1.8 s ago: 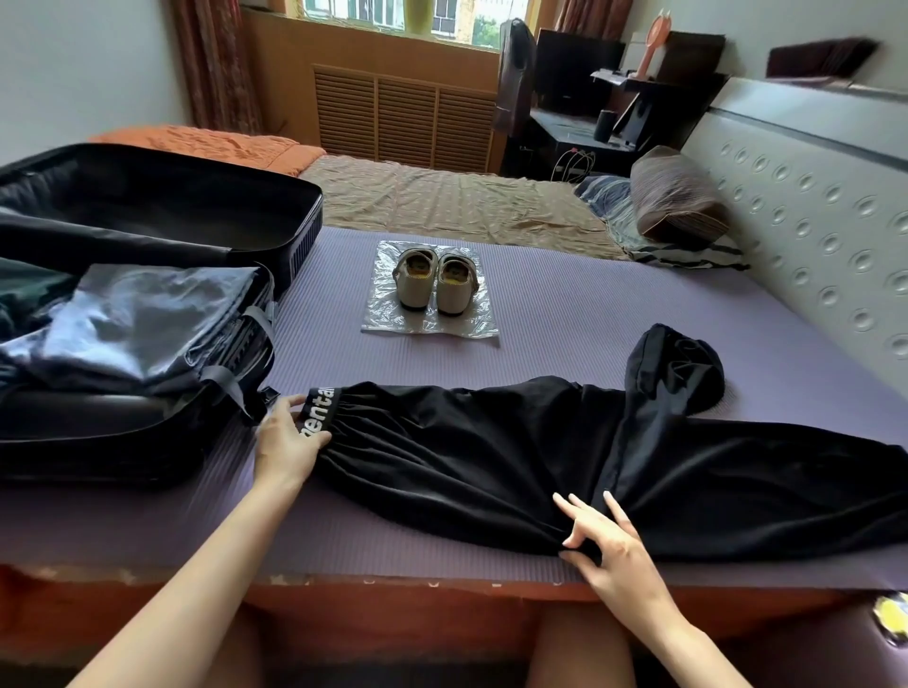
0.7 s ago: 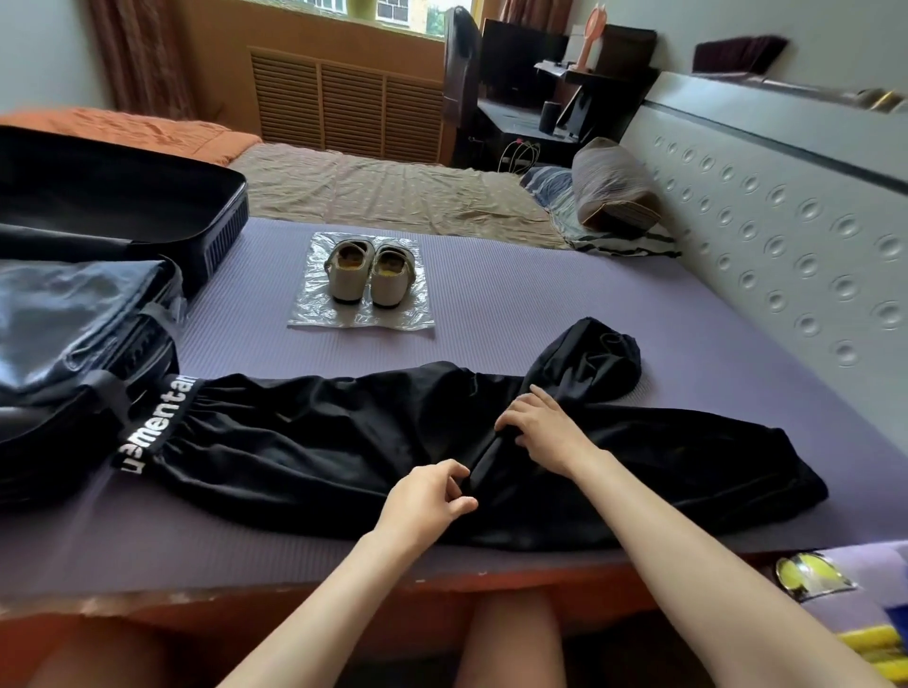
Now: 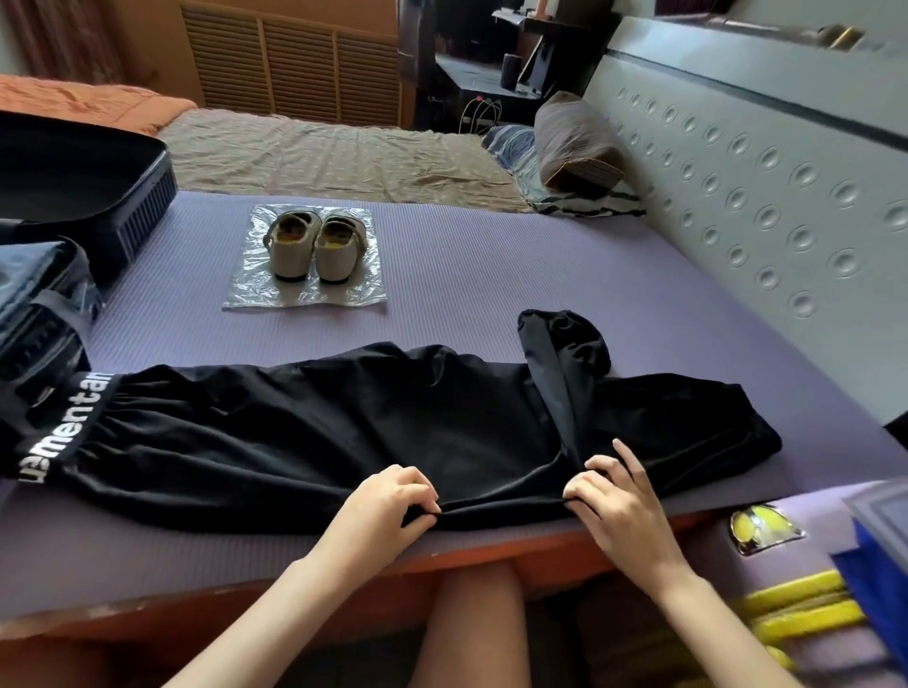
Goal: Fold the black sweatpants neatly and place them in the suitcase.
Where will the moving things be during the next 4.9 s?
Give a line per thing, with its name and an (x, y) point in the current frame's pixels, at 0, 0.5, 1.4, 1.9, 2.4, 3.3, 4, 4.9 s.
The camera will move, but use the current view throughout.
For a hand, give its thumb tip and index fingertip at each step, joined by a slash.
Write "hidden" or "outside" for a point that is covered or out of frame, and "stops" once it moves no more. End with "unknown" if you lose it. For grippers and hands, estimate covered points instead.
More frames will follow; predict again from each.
left hand: (436, 519)/(436, 519) (476, 470)/(478, 449) (506, 481)/(482, 439) (528, 460)/(506, 421) (546, 452)/(525, 422) (563, 438)/(544, 404) (526, 414)/(500, 368) (511, 399)/(503, 367)
right hand: (570, 494)/(571, 499) (585, 455)/(580, 447) (653, 361)/(645, 366) (642, 408)/(679, 378) (665, 388)/(662, 368) (766, 406)/(764, 413) (754, 389)/(780, 409) (680, 350)/(708, 338)

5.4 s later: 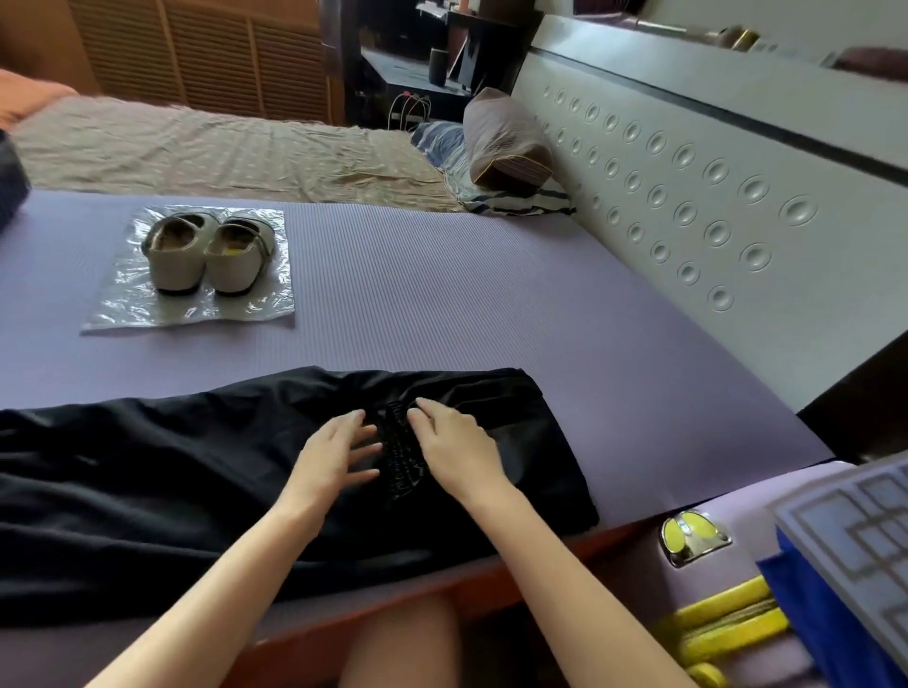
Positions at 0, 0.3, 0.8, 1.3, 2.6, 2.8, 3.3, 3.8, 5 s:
black sweatpants: (255, 475) (271, 477) (267, 477) (231, 487) (234, 509) (250, 505) (298, 488) (381, 476) (387, 470)
left hand: (358, 412)/(368, 408) (424, 417)/(385, 390) (407, 420)/(393, 367) (310, 446)/(307, 400) outside outside (96, 523)/(4, 456) (208, 615)/(276, 532) (267, 526)/(262, 495)
right hand: (415, 409)/(418, 401) (446, 488)/(448, 457) (429, 494)/(432, 450) (395, 486)/(402, 442) (56, 420)/(62, 415) outside/(26, 377) (133, 402)/(142, 395) (359, 428)/(386, 379) (218, 384)/(257, 381)

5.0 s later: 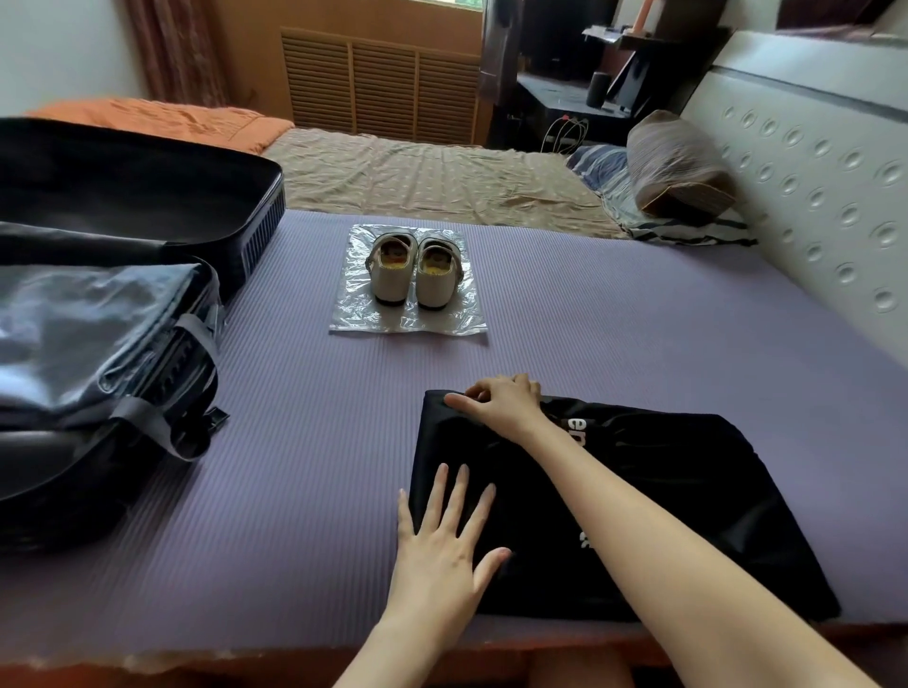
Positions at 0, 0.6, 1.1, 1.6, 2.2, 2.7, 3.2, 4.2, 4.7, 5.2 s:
black sweatpants: (603, 504) (606, 502) (599, 508) (612, 513) (595, 510) (585, 514) (518, 494) (471, 453) (426, 475) (415, 478)
left hand: (499, 534)/(478, 501) (488, 530)/(468, 455) (525, 538)/(487, 514) (605, 528)/(564, 443) (702, 581)/(661, 498) (501, 446)/(501, 423) (382, 453)/(404, 451) (377, 397)/(366, 384) (318, 494)/(309, 499) (279, 502)/(293, 525)
right hand: (448, 394)/(468, 394) (478, 404)/(487, 368) (541, 506)/(547, 454) (694, 463)/(722, 430) (796, 539)/(801, 539) (725, 449)/(733, 435) (418, 528)/(420, 488) (492, 569)/(427, 535) (520, 533)/(484, 514) (489, 521)/(513, 495)

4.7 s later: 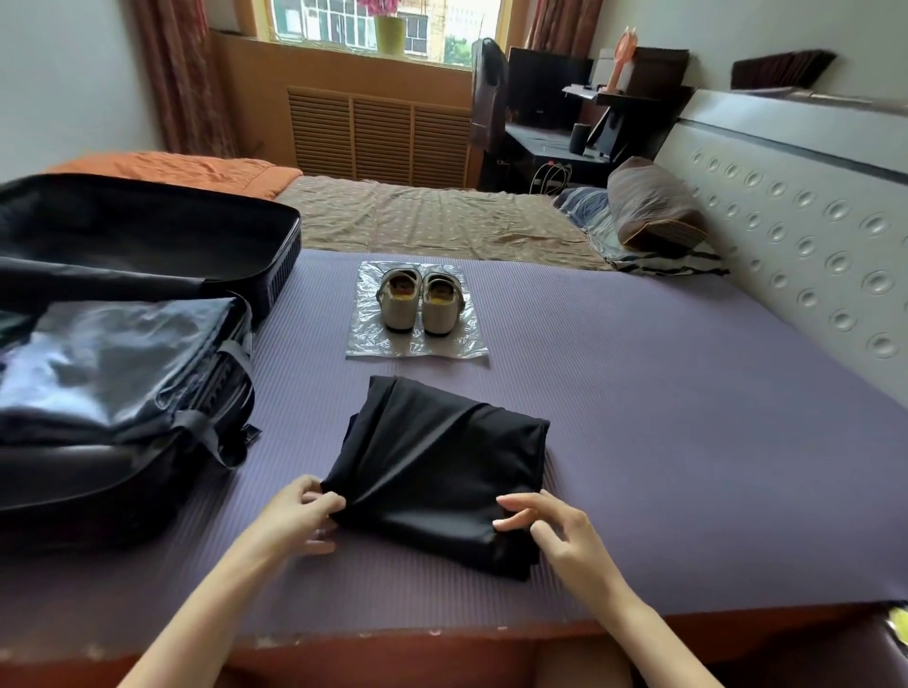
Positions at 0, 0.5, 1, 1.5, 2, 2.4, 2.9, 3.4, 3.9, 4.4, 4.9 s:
black sweatpants: (443, 475) (432, 480) (442, 481) (438, 483) (436, 475) (429, 479) (432, 482) (441, 480) (436, 486) (430, 492) (276, 376)
left hand: (348, 496)/(340, 500) (312, 504)/(325, 525) (403, 382)/(376, 389) (341, 394)/(337, 405) (364, 464)/(345, 471) (297, 491)/(299, 495) (312, 512)/(300, 489) (378, 457)/(365, 435) (395, 466)/(373, 433) (374, 476)/(372, 444) (191, 361)/(182, 320)
right hand: (527, 523)/(495, 507) (499, 516)/(519, 493) (521, 411)/(531, 429) (544, 424)/(544, 436) (511, 496)/(538, 488) (523, 522)/(535, 520) (519, 547)/(530, 543) (493, 488)/(543, 458) (480, 516)/(504, 470) (481, 514)/(479, 479) (344, 388)/(353, 346)

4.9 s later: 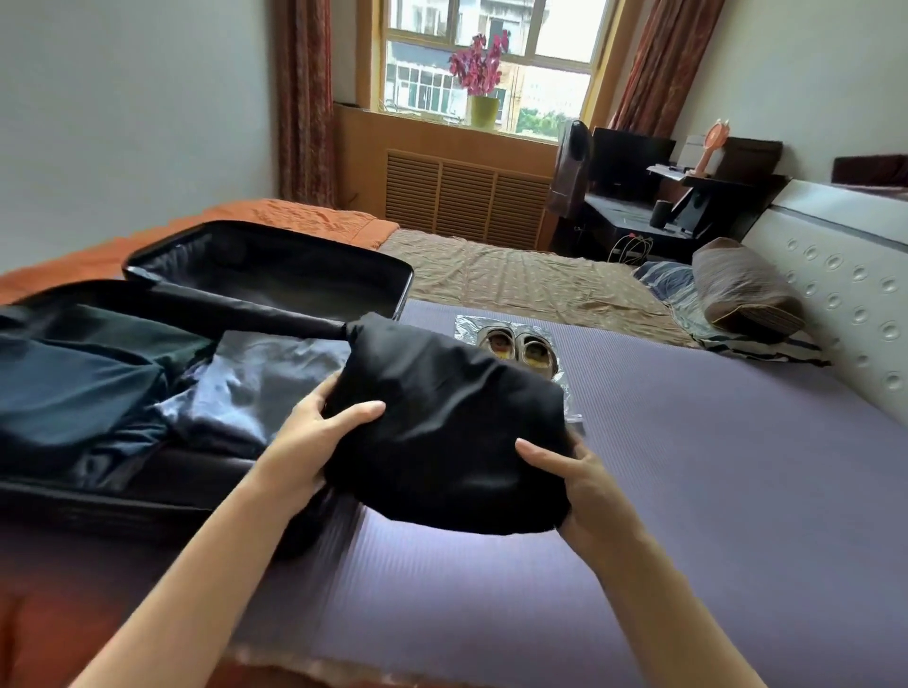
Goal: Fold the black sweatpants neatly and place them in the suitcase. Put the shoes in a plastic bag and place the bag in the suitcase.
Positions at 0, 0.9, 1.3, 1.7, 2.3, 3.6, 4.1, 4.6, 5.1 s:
black sweatpants: (448, 430) (276, 414) (278, 425) (277, 432) (269, 432) (269, 415) stops
beige strap shoe: (495, 343) (495, 343) (495, 343) (495, 343) (495, 343) (495, 343) (496, 357) (496, 400) (479, 502)
beige strap shoe: (536, 355) (536, 355) (536, 355) (536, 355) (536, 355) (536, 355) (533, 364) (544, 397) (545, 512)
left hand: (385, 408)/(381, 372) (183, 389)/(169, 364) (244, 389)/(234, 353) (245, 402)/(237, 360) (277, 394)/(284, 362) (482, 378)/(473, 365) (496, 352)/(482, 358) (502, 398)/(492, 394) (487, 520)/(486, 502)
right hand: (512, 450)/(512, 410) (295, 411)/(356, 362) (259, 439)/(321, 353) (260, 454)/(323, 364) (256, 449)/(297, 368) (543, 369)/(545, 374) (534, 369)/(541, 376) (560, 410)/(558, 403) (580, 530)/(576, 518)

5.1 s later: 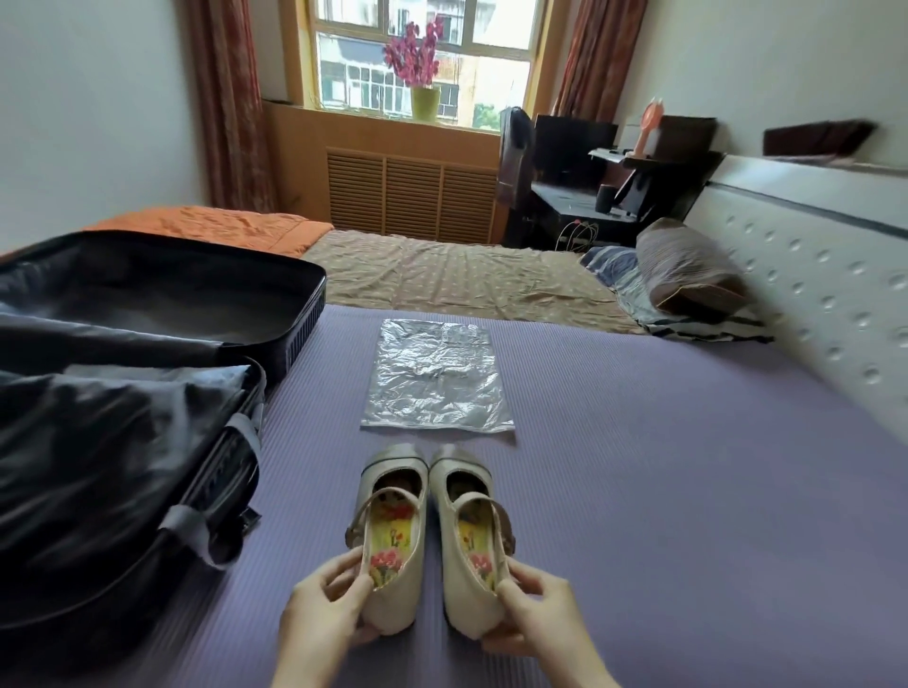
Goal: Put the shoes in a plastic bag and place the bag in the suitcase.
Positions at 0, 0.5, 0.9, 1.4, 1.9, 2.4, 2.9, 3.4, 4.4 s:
clear plastic bag: (437, 374) (437, 374) (437, 374) (434, 376) (436, 372) (427, 404) (424, 426) (424, 425) (443, 432)
left hand: (374, 576)/(374, 553) (368, 552)/(364, 553) (326, 495)/(321, 469) (335, 502)/(342, 461) (332, 501)/(339, 459) (330, 483)/(324, 455) (369, 476)/(376, 446) (351, 456)/(381, 441) (389, 480)/(384, 402)
right hand: (486, 577)/(479, 563) (487, 564)/(492, 568) (499, 461)/(500, 458) (475, 417)/(464, 390) (468, 413)/(459, 417) (472, 437)/(473, 440) (446, 448)/(458, 454) (453, 410)/(455, 411) (493, 518)/(544, 503)

